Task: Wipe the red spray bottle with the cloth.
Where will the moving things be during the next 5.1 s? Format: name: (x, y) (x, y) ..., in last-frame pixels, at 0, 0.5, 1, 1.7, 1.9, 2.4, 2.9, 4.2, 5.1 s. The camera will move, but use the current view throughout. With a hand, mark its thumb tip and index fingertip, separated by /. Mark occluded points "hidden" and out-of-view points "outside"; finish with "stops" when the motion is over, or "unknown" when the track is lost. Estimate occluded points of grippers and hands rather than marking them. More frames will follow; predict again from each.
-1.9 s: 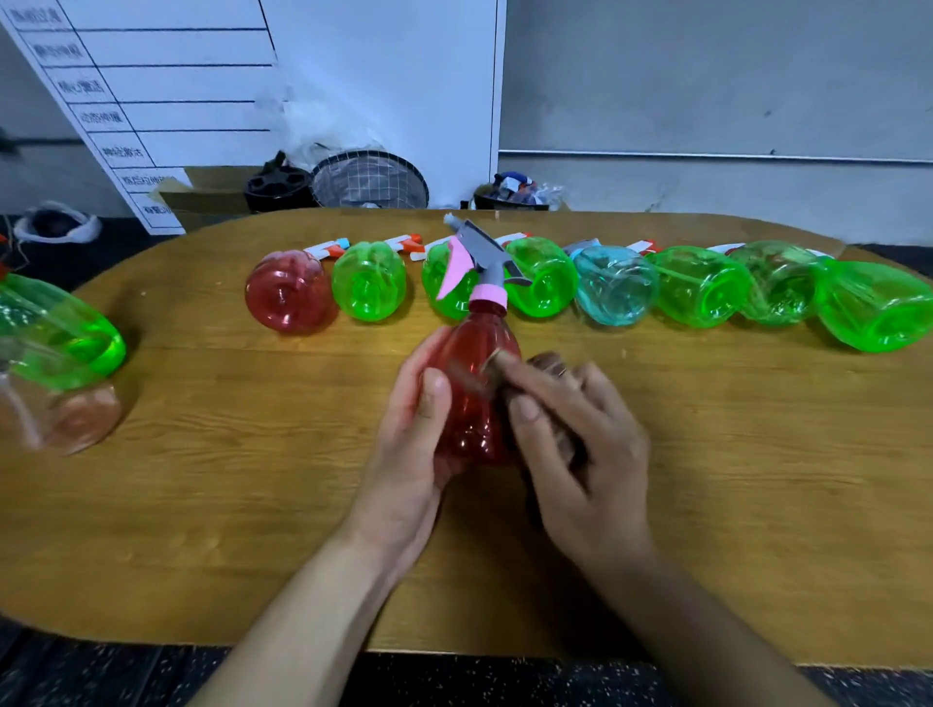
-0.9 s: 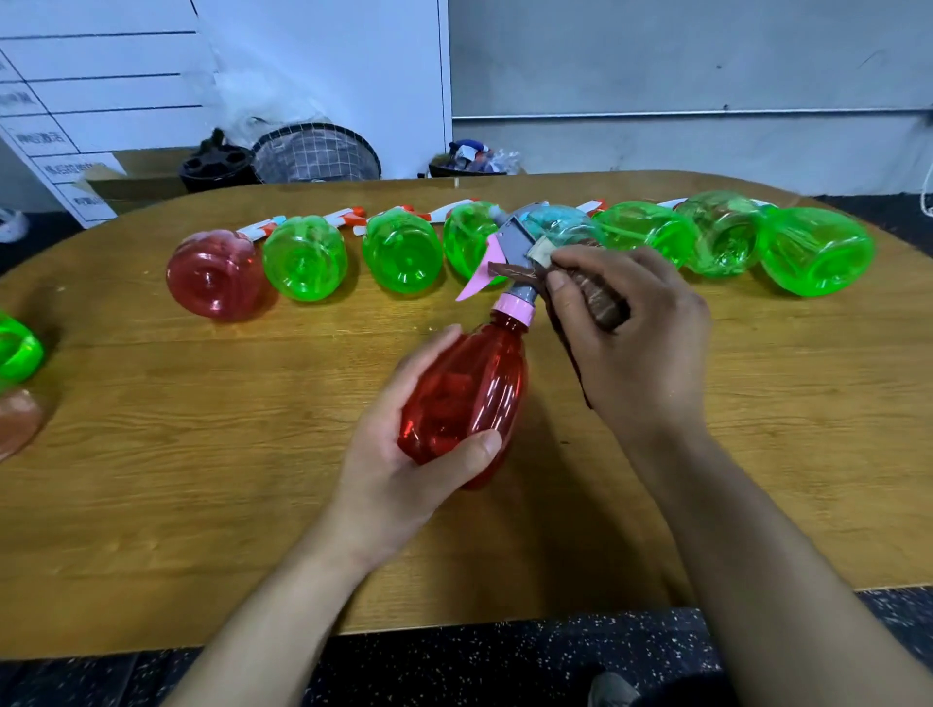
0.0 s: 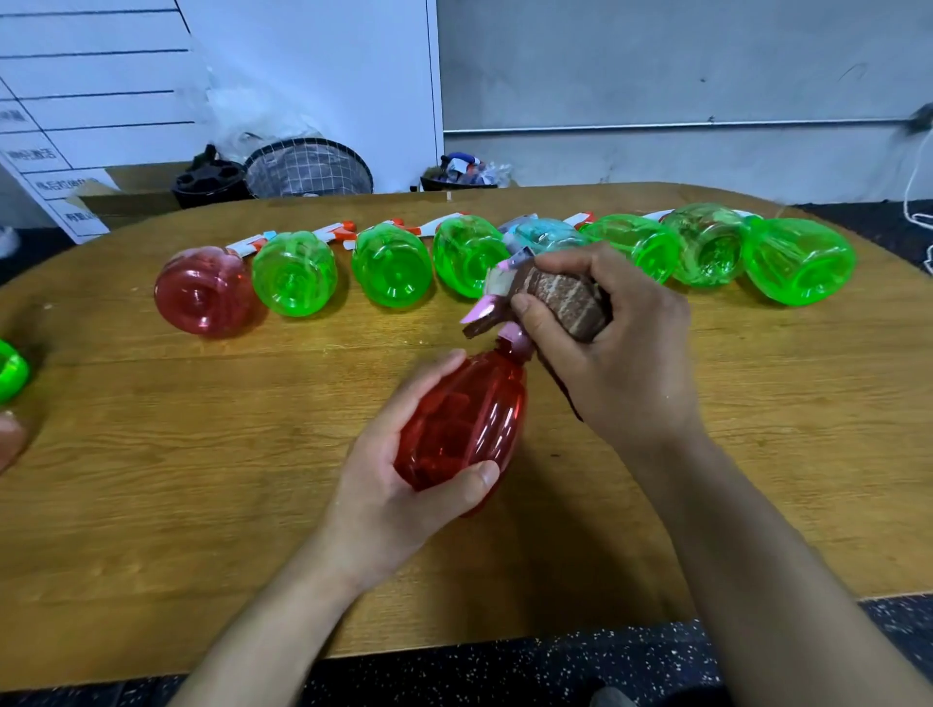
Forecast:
red spray bottle with grey and pink sprayer: (468, 413) (478, 418) (465, 408) (465, 411) (476, 420) (469, 415) (466, 412) (405, 371) (418, 376)
brown checked cloth: (561, 303) (567, 299) (577, 305) (616, 284) (595, 300) (609, 299) (613, 319) (492, 376) (498, 374)
left hand: (498, 474)/(468, 363) (505, 485)/(482, 369) (494, 473)/(465, 370) (485, 466)/(459, 361) (493, 476)/(471, 365) (491, 476)/(475, 363) (487, 470)/(464, 364) (389, 367)/(399, 327) (397, 386)/(394, 328)
right hand: (526, 293)/(546, 264) (532, 281)/(548, 258) (538, 292)/(550, 273) (586, 257)/(596, 242) (575, 264)/(569, 250) (575, 276)/(573, 259) (568, 304)/(571, 306) (467, 347)/(462, 333) (474, 349)/(469, 339)

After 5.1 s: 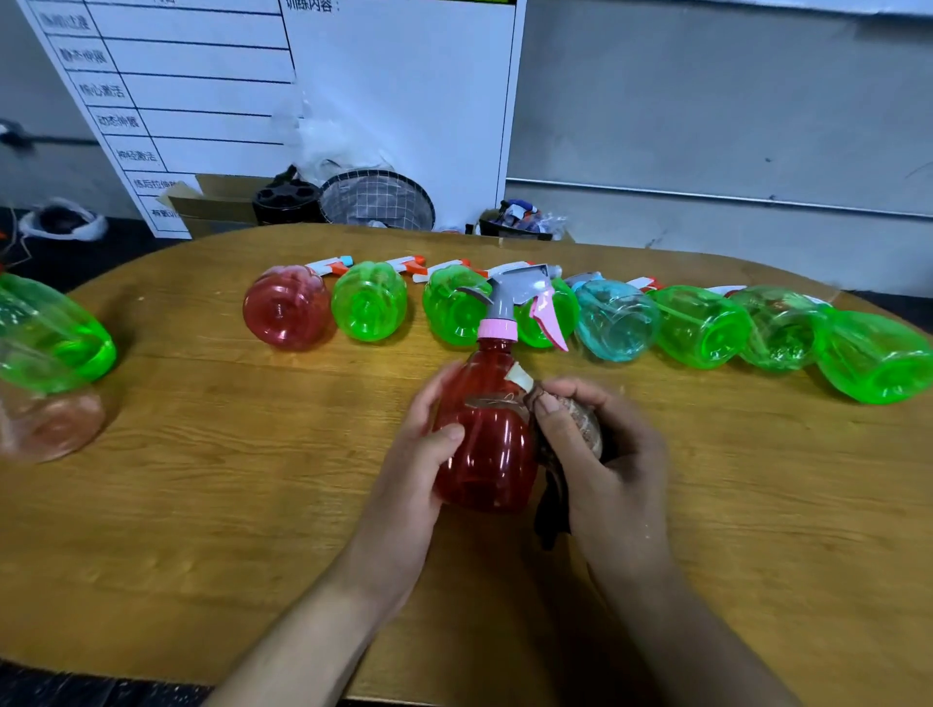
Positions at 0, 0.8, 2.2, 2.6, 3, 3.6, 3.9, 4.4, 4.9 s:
red spray bottle with grey and pink sprayer: (488, 423) (521, 456) (525, 461) (526, 464) (512, 450) (521, 459) (527, 465) (521, 456) (476, 408)
brown checked cloth: (570, 434) (647, 377) (631, 386) (654, 376) (635, 394) (722, 372) (696, 375) (707, 374) (592, 407)
left hand: (469, 431)/(469, 371) (553, 522)/(518, 402) (561, 525)/(527, 408) (561, 524)/(526, 405) (545, 506)/(506, 393) (552, 518)/(516, 401) (558, 525)/(523, 406) (555, 518)/(517, 398) (518, 484)/(450, 346)
right hand: (549, 406)/(544, 394) (614, 353)/(619, 328) (592, 371)/(594, 347) (621, 353)/(628, 329) (602, 376)/(598, 368) (691, 349)/(696, 341) (665, 343)/(667, 333) (679, 343)/(685, 336) (551, 384)/(541, 374)

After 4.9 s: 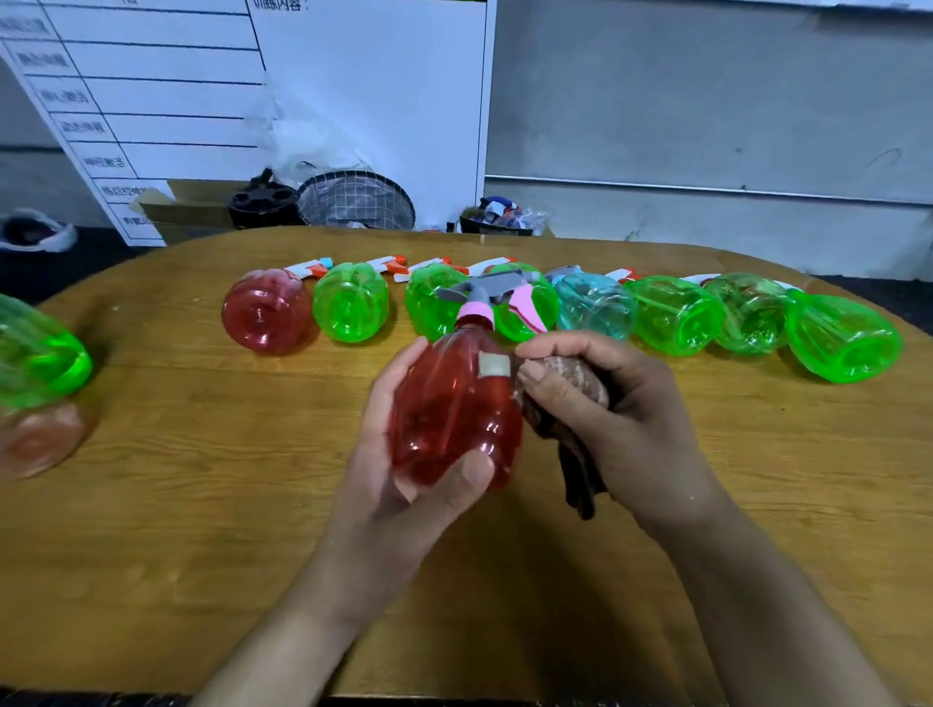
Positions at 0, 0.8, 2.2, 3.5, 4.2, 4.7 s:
red spray bottle with grey and pink sprayer: (458, 402) (445, 398) (437, 393) (350, 408) (185, 380) (154, 315)
brown checked cloth: (571, 396) (573, 392) (536, 427) (457, 416) (322, 423) (326, 413)
left hand: (499, 474)/(431, 343) (496, 460)/(405, 333) (485, 448)/(402, 332) (396, 474)/(331, 362) (236, 419)/(143, 344) (199, 354)/(112, 303)
right hand: (531, 376)/(521, 367) (531, 367)/(535, 345) (496, 409)/(495, 387) (420, 399)/(421, 393) (289, 405)/(287, 400) (295, 401)/(291, 399)

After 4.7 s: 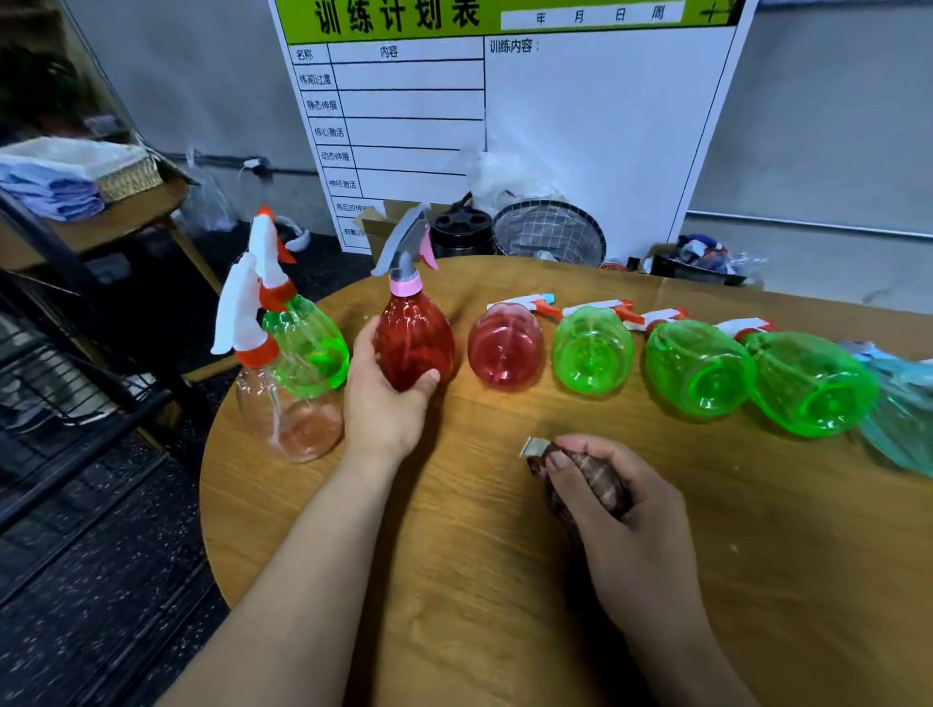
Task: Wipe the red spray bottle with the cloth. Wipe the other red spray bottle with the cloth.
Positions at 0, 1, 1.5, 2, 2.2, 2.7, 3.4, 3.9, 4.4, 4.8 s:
red spray bottle with white and orange sprayer: (506, 346) (511, 337) (502, 353) (662, 421) (729, 447) (838, 511) (771, 516) (781, 517) (749, 507) (784, 526)
brown checked cloth: (590, 484) (624, 473) (633, 484) (735, 489) (830, 499) outside (847, 549) (909, 584) (868, 563) (880, 575)
left hand: (439, 377)/(381, 319) (551, 355)/(468, 297) (531, 372)/(467, 319) (699, 518)/(609, 408) (769, 588)/(680, 421) (875, 607)/(813, 473) (800, 550)/(766, 463) (803, 547)/(765, 457) (748, 519)/(736, 448) (786, 543)/(767, 461)
right hand: (556, 461)/(553, 458) (606, 451)/(627, 420) (624, 464)/(640, 417) (759, 530)/(748, 436) (840, 532)/(861, 455) outside (878, 534)/(859, 439) outside/(918, 453) (900, 522)/(855, 451) (888, 606)/(862, 525)

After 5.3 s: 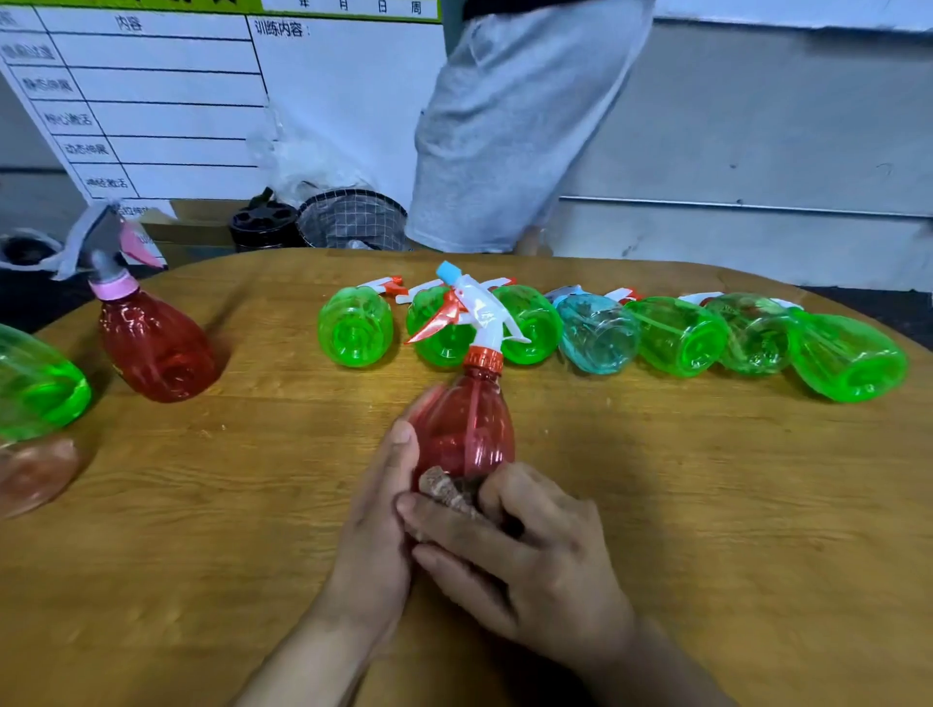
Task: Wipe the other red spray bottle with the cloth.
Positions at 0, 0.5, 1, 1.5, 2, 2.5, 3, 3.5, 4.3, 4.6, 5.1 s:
red spray bottle with white and orange sprayer: (465, 445) (456, 439) (492, 468) (494, 469) (509, 478) (463, 442) (469, 443) (493, 473) (463, 434) (483, 460) (458, 432)
brown checked cloth: (449, 493) (435, 488) (527, 405) (521, 405) (535, 415) (452, 491) (479, 462) (539, 420) (464, 465) (513, 418) (453, 481)
left hand: (423, 431)/(455, 398) (415, 426)/(439, 395) (532, 503)/(497, 409) (460, 447)/(478, 408) (482, 454)/(501, 416) (418, 415)/(452, 381) (426, 428)/(456, 397) (529, 481)/(507, 417) (430, 421)/(450, 386) (461, 444)/(476, 401) (414, 415)/(432, 377)
right hand: (429, 537)/(417, 491) (421, 525)/(408, 480) (550, 406)/(533, 367) (535, 422)/(517, 390) (549, 423)/(534, 390) (437, 530)/(425, 488) (464, 494)/(452, 453) (543, 422)/(535, 386) (445, 500)/(436, 461) (516, 441)/(503, 404) (439, 510)/(427, 471)

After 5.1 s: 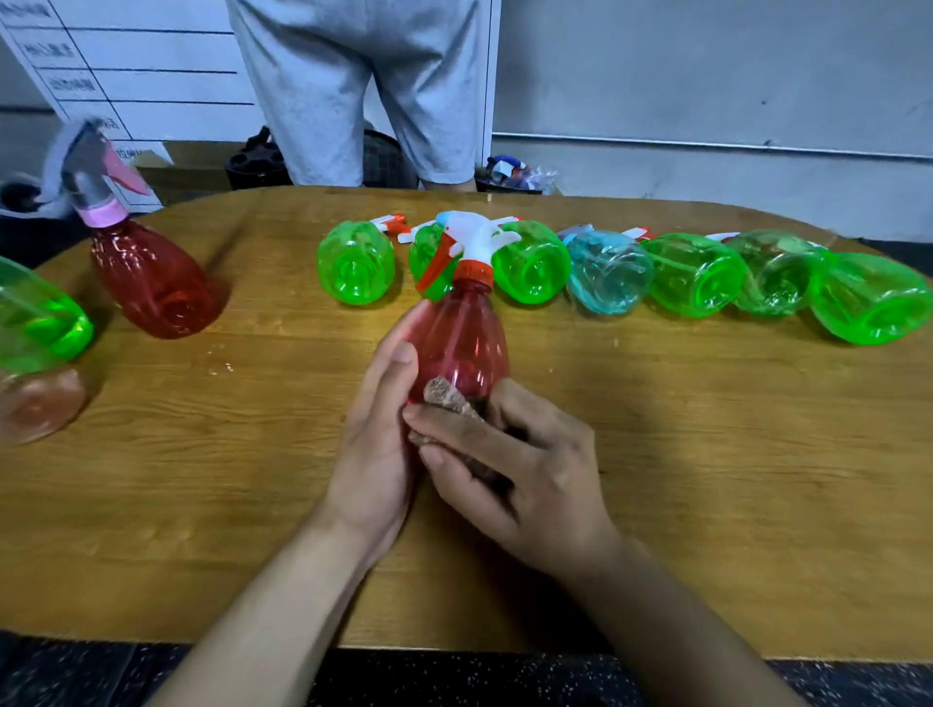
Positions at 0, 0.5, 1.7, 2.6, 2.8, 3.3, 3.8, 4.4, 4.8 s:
red spray bottle with white and orange sprayer: (459, 363) (474, 384) (513, 404) (468, 377) (479, 373) (465, 375) (519, 415) (520, 398) (469, 362)
brown checked cloth: (453, 407) (522, 385) (562, 352) (468, 398) (481, 395) (464, 400) (581, 359) (569, 342) (466, 396)
left hand: (414, 344)/(433, 308) (447, 359)/(463, 322) (481, 388)/(496, 340) (438, 361)/(458, 325) (447, 359)/(468, 320) (428, 355)/(450, 321) (517, 391)/(514, 348) (483, 384)/(505, 331) (420, 355)/(448, 316)
right hand: (439, 435)/(427, 397) (505, 373)/(499, 337) (556, 343)/(540, 318) (450, 427)/(439, 393) (468, 418)/(455, 385) (446, 429)/(437, 393) (570, 342)/(554, 319) (568, 330)/(552, 305) (441, 428)/(432, 396)

